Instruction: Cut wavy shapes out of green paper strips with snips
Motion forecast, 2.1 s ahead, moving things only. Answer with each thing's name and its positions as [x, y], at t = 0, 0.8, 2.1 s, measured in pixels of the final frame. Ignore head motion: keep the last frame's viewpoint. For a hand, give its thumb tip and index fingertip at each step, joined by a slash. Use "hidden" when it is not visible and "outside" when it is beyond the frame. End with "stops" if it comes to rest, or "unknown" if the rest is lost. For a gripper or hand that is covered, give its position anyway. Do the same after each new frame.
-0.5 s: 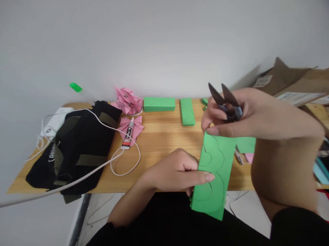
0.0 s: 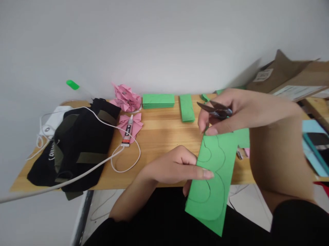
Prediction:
green paper strip with drawn wavy outline: [212, 178] [212, 173] [213, 169]
snips with blue-grey handles: [218, 111] [216, 104] [209, 107]
left hand: [216, 179]/[198, 190] [215, 168]/[197, 180] [218, 166]/[202, 182]
right hand: [205, 135]/[201, 133] [205, 127]/[199, 123] [197, 128]/[197, 124]

